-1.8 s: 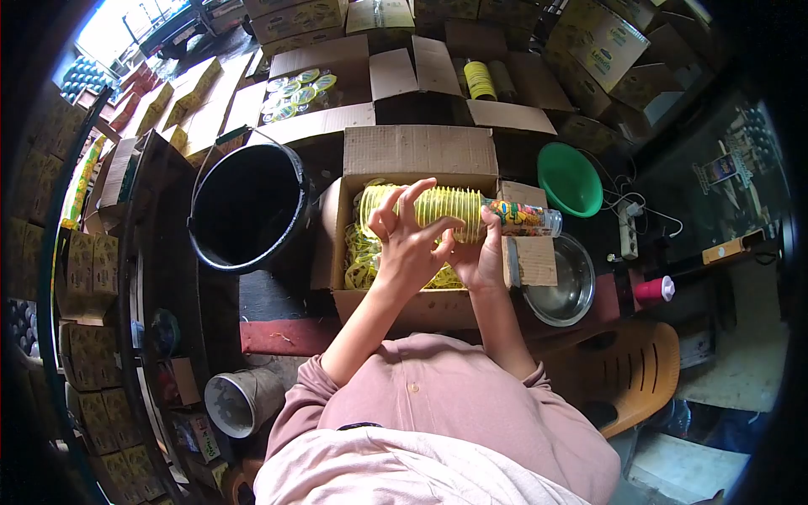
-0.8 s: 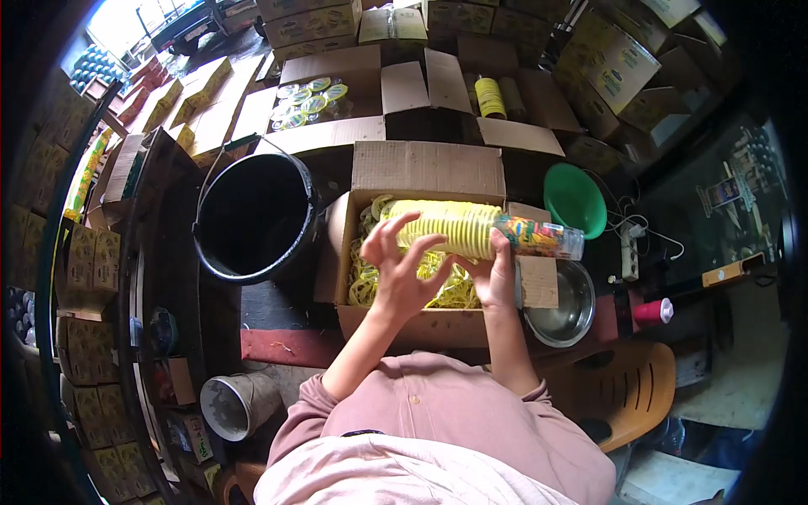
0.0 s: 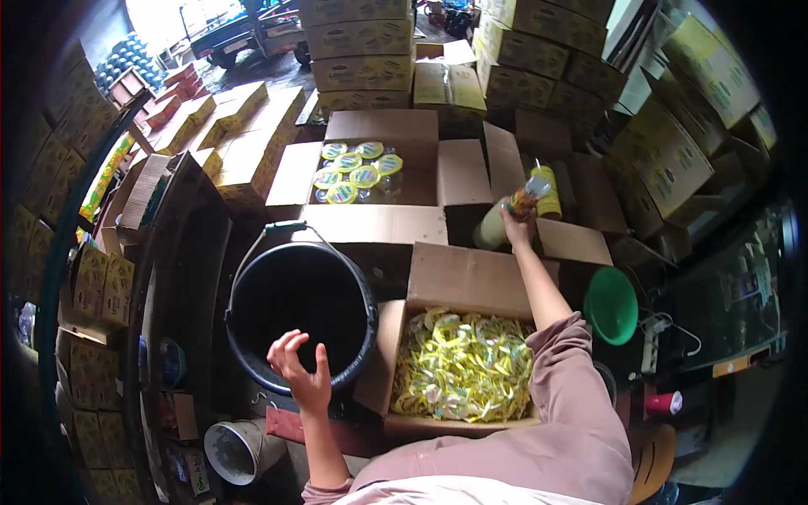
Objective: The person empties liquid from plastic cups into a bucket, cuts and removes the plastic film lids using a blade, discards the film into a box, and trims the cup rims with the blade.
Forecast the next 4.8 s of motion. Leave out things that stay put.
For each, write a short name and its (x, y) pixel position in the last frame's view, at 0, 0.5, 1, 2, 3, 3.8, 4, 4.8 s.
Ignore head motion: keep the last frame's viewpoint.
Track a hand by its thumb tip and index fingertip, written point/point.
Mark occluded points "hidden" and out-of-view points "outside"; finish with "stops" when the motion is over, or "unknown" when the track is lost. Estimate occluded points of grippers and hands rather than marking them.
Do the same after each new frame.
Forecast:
clear plastic cup with yellow rim: (389, 168) (389, 168) (387, 166) (415, 291) (288, 354) (299, 325) (301, 328) (295, 336)
flat metal blade: (556, 402) (556, 402) (556, 402) (556, 402) (556, 402) (553, 413) (551, 436) (267, 355)
yellow printed film lid: (389, 164) (389, 164) (387, 164) (414, 290) (277, 345) (297, 318) (300, 321) (295, 334)
left hand: (320, 347)/(306, 339) (320, 346)/(307, 338) (320, 344)/(304, 343) (344, 364)/(310, 350) (304, 366)/(300, 347) (318, 336)/(303, 318) (318, 341)/(302, 320) (316, 347)/(289, 321)
right hand: (499, 207)/(526, 201) (505, 202)/(527, 193) (391, 174)/(400, 145) (391, 321)/(404, 263) (564, 402)/(579, 415) (556, 425)/(561, 421) (572, 434)/(577, 422) (314, 361)/(296, 347)

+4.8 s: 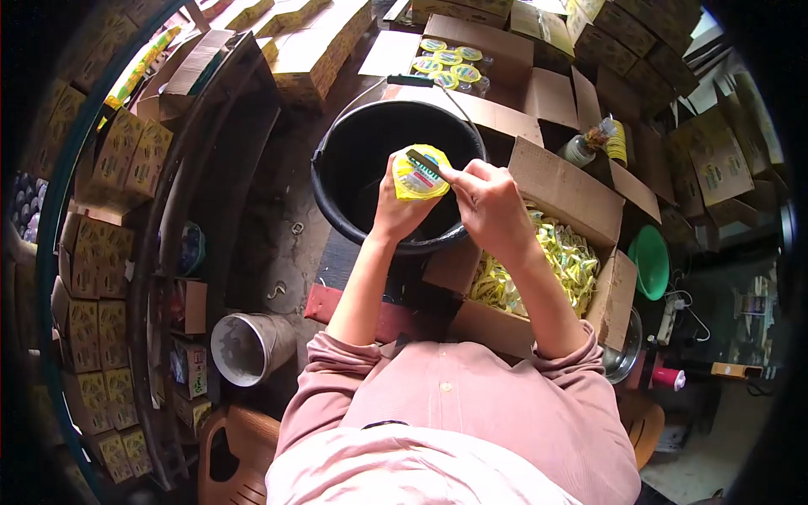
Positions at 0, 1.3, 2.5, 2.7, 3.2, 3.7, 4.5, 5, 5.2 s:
clear plastic cup with yellow rim: (418, 177) (428, 192) (434, 193) (434, 186) (397, 197) (379, 176) (382, 192) (385, 204) (406, 186)
flat metal blade: (428, 164) (458, 178) (471, 178) (511, 178) (545, 267) (548, 288) (608, 314) (618, 317) (621, 313)
yellow printed film lid: (420, 173) (431, 186) (437, 191) (436, 184) (427, 194) (419, 194) (406, 195) (425, 186) (434, 183)
left hand: (445, 189)/(422, 156) (450, 212)/(442, 172) (452, 217)/(448, 178) (450, 204)/(439, 173) (409, 196)/(412, 184) (376, 198)/(391, 170) (394, 220)/(380, 197) (406, 226)/(390, 199) (419, 198)/(416, 168)
right hand: (461, 193)/(445, 173) (500, 180)/(481, 179) (510, 177)/(488, 178) (544, 191)/(532, 182) (556, 292)/(561, 277) (562, 314)/(566, 299) (608, 340)/(619, 326) (618, 342)/(630, 328) (618, 339)/(628, 324)

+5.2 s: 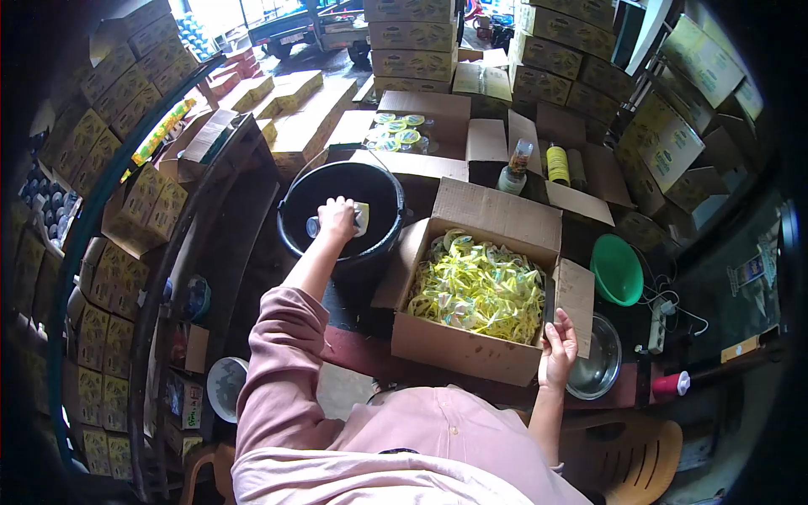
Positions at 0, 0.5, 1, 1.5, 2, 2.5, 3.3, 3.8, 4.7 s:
clear plastic cup with yellow rim: (341, 222) (334, 236) (358, 201) (479, 253) (480, 261) (480, 266) (473, 280) (477, 299) (489, 272)
flat metal blade: (549, 302) (549, 294) (549, 286) (542, 259) (518, 250) (504, 259) (495, 267) (499, 273) (500, 264)
yellow printed film lid: (362, 218) (353, 237) (371, 195) (484, 247) (488, 252) (490, 257) (490, 261) (498, 269) (507, 261)
left hand: (352, 231)/(347, 208) (345, 252)/(335, 230) (372, 211)/(354, 190) (492, 279)/(479, 236) (479, 285)/(480, 241) (489, 292)/(485, 249) (489, 304)/(491, 269) (487, 310)/(500, 303) (501, 295)/(498, 259)
right hand: (548, 326)/(558, 310) (546, 316)/(553, 301) (544, 311)/(550, 295) (535, 275)/(543, 269) (535, 261)/(530, 254) (526, 268)/(523, 259) (515, 280)/(513, 269) (513, 280)/(513, 273) (527, 280)/(526, 269)

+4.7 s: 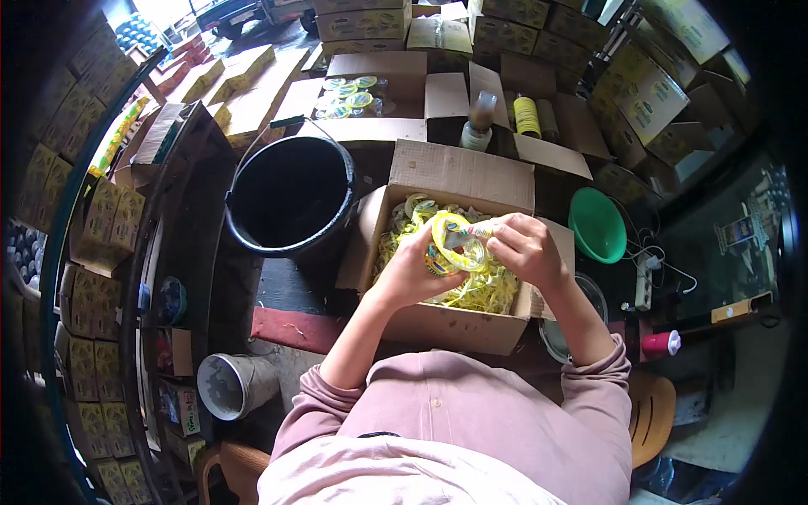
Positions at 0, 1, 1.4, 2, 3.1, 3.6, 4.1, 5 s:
clear plastic cup with yellow rim: (451, 249) (447, 252) (451, 274) (446, 286) (437, 251) (446, 254) (444, 235) (438, 224)
flat metal blade: (462, 239) (466, 238) (468, 255) (465, 249) (503, 239) (477, 258) (509, 237) (501, 234)
yellow printed film lid: (471, 234) (479, 234) (483, 247) (478, 240) (541, 252) hidden hidden hidden
left hand: (466, 275)/(460, 232) (456, 272)/(456, 222) (465, 299)/(470, 251) (424, 283)/(487, 294) (446, 280)/(462, 239) (437, 277)/(455, 211) (438, 261)/(449, 215) (474, 249)/(442, 207)
right hand: (495, 254)/(494, 243) (495, 249)/(492, 239) (492, 259)/(493, 253) (483, 254)/(481, 242) (517, 245)/(528, 235) (487, 269)/(486, 270) (526, 249)/(524, 240) (513, 258)/(516, 233)

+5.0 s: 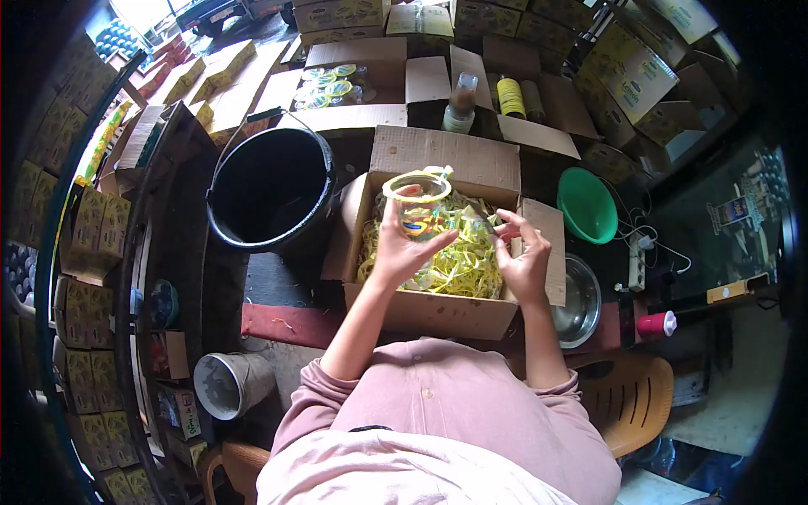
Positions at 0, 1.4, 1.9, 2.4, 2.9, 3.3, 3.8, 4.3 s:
clear plastic cup with yellow rim: (417, 208) (442, 239) (454, 250) (443, 252) (438, 247) (424, 235) (433, 242) (437, 248)
flat metal blade: (485, 216) (459, 218) (460, 230) (500, 226) (489, 242) (482, 226) (481, 232) (494, 229)
left hand: (456, 233)/(421, 191) (459, 270)/(447, 219) (464, 287)/(462, 238) (455, 294)/(463, 241) (447, 286)/(453, 238) (436, 271)/(429, 212) (453, 285)/(429, 213) (452, 288)/(424, 212)
right hand: (498, 241)/(500, 215) (487, 229)/(477, 213) (486, 225)/(480, 219) (500, 244)/(499, 197) (489, 258)/(486, 235) (496, 240)/(492, 202) (476, 250)/(484, 240) (489, 252)/(496, 240)

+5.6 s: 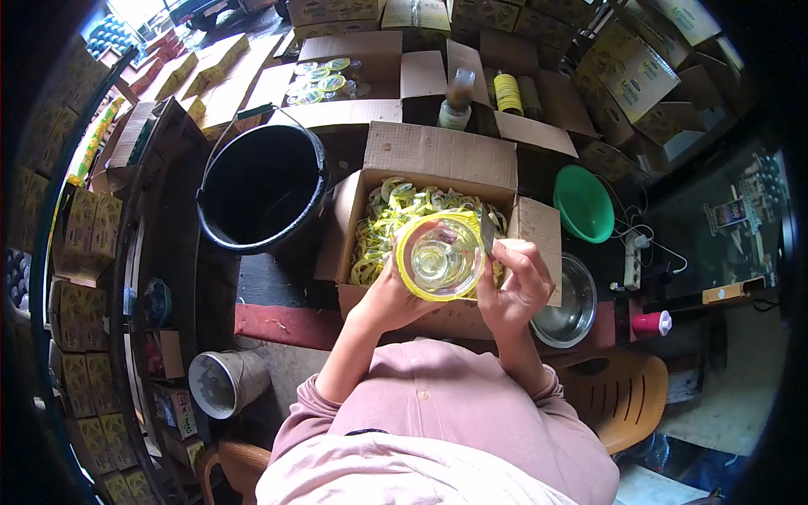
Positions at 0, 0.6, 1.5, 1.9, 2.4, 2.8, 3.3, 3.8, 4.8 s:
clear plastic cup with yellow rim: (439, 258) (441, 262) (443, 266) (436, 237) (434, 233) (435, 230) (441, 233) (447, 235) (476, 250)
flat metal blade: (487, 232) (479, 227) (476, 228) (488, 222) (491, 233) (484, 239) (490, 236) (492, 224) (521, 228)
left hand: (452, 294)/(433, 224) (454, 303)/(448, 228) (446, 302)/(440, 233) (451, 275)/(431, 207) (454, 270)/(422, 205) (455, 263)/(419, 204) (457, 264)/(418, 208) (453, 264)/(419, 212) (484, 280)/(456, 227)
right hand: (482, 256)/(491, 247) (484, 248)/(488, 237) (483, 252)/(484, 235) (485, 249)/(494, 233) (481, 258)/(493, 245) (475, 261)/(485, 250) (481, 259)/(491, 251) (482, 252)/(491, 246) (513, 255)/(522, 251)

